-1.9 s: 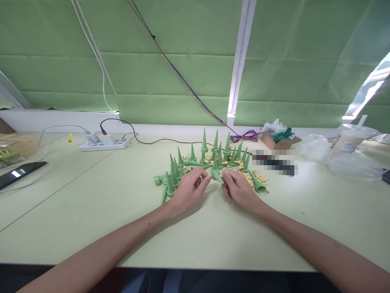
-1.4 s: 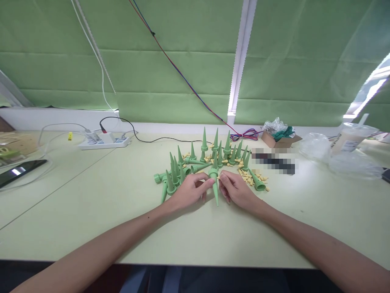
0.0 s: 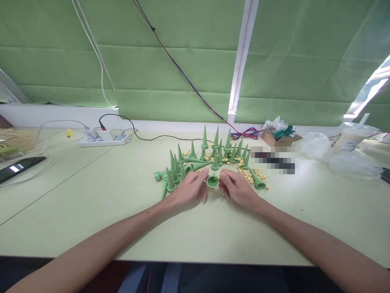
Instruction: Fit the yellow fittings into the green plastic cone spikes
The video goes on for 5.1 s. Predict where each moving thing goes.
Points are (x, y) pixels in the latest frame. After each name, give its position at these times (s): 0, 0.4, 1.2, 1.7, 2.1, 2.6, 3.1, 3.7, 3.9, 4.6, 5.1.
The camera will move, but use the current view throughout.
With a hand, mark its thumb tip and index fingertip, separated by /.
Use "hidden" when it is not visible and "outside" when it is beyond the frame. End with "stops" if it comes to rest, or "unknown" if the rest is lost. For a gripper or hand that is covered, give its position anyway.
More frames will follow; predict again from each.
green plastic cone spike: (213, 181) (214, 181) (210, 179) (210, 178) (211, 177) (212, 178) (212, 172) (210, 179) (210, 179) (210, 182) (210, 182)
left hand: (212, 169)/(210, 193) (219, 179)/(215, 191) (214, 174)/(208, 184) (215, 175)/(210, 183) (216, 178)/(209, 184) (214, 182)/(210, 185) (213, 177)/(211, 174) (211, 170)/(207, 192) (212, 172)/(209, 192) (214, 175)/(211, 190) (214, 176)/(210, 190)

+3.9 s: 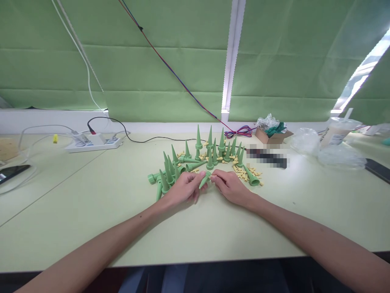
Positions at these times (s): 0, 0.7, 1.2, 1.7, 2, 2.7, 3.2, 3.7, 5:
left hand: (206, 172)/(205, 192) (208, 175)/(206, 190) (208, 176)/(205, 190) (213, 184)/(204, 186) (210, 183)/(202, 188) (207, 171)/(205, 190) (209, 176)/(202, 188) (207, 178)/(197, 188) (205, 175)/(200, 187)
right hand: (211, 176)/(217, 186) (211, 176)/(218, 187) (210, 176)/(217, 188) (216, 169)/(217, 187) (215, 169)/(219, 190) (214, 170)/(217, 186) (211, 173)/(219, 186) stops

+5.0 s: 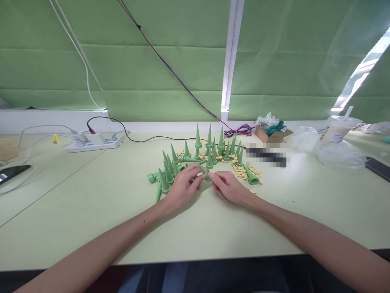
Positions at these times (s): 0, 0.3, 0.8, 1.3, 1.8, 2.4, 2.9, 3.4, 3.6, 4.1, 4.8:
small yellow fitting: (209, 174) (209, 177) (210, 178) (210, 180) (211, 180) (210, 178) (209, 178) (210, 182) (209, 185) stops
left hand: (205, 175)/(199, 186) (206, 176)/(195, 188) (210, 177)/(200, 188) (211, 179)/(206, 192) (211, 177)/(207, 189) (208, 176)/(203, 189) (206, 175)/(202, 193) (209, 173)/(205, 190) (210, 173)/(207, 190) (211, 176)/(204, 195) (209, 173)/(202, 194)
right hand: (209, 173)/(218, 190) (209, 175)/(217, 192) (210, 177)/(218, 190) (210, 183)/(218, 189) (211, 181)/(218, 188) (209, 172)/(218, 187) (209, 176)/(216, 189) (207, 185)/(214, 191) (204, 189)/(213, 193) (204, 191)/(212, 194) (201, 190)/(213, 196)

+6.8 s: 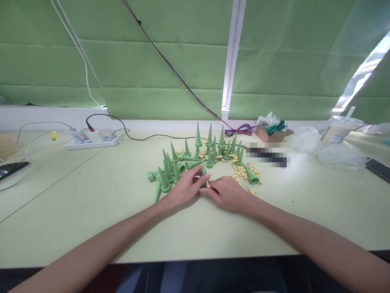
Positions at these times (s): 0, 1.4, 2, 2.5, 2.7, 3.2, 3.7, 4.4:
green plastic cone spike: (205, 174) (207, 170) (207, 170) (207, 168) (207, 169) (203, 167) stops
small yellow fitting: (208, 185) (211, 174) (211, 175) (212, 173) (211, 173) (209, 171) (208, 171) hidden
left hand: (212, 175)/(202, 183) (204, 179)/(203, 178) (199, 177)/(211, 175) (203, 178)/(214, 170) (205, 179)/(212, 170) (201, 174)/(209, 168) (202, 172)/(205, 172) (206, 173)/(204, 184)
right hand: (203, 189)/(212, 197) (210, 177)/(216, 183) (217, 167)/(221, 171) (242, 165)/(242, 168) (244, 167)/(241, 167) (242, 165)/(241, 166) (237, 167)/(237, 172) (210, 182)/(209, 183)

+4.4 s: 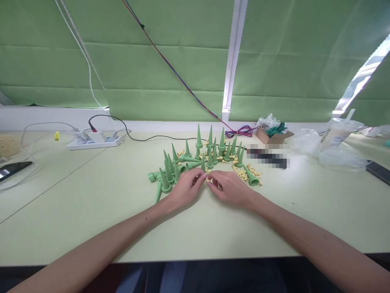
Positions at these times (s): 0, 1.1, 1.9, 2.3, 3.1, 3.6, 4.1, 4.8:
green plastic cone spike: (203, 166) (203, 167) (203, 167) (204, 171) (201, 174) stops
small yellow fitting: (209, 181) (218, 170) (214, 173) (214, 173) (210, 177) stops
left hand: (206, 174)/(204, 184) (203, 171)/(201, 176) (204, 176)/(202, 163) (205, 177)/(203, 165) (207, 178)/(206, 181) stops
right hand: (210, 183)/(209, 184) (218, 171)/(216, 172) (215, 174)/(213, 175) (214, 175)/(212, 174) (211, 178)/(210, 179) (210, 176)/(209, 182) (211, 172)/(219, 184) (211, 172)/(218, 185)

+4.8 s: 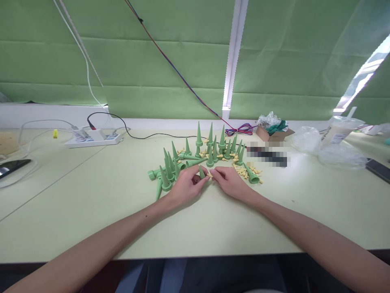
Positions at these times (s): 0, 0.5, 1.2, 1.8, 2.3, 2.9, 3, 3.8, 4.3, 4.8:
right hand: (211, 170)/(218, 183) (211, 172)/(209, 173) (212, 169)/(218, 182) (212, 172)/(214, 178) (211, 170)/(211, 175) (212, 170)/(219, 181) (212, 169)/(219, 182) (211, 173)/(212, 179) stops

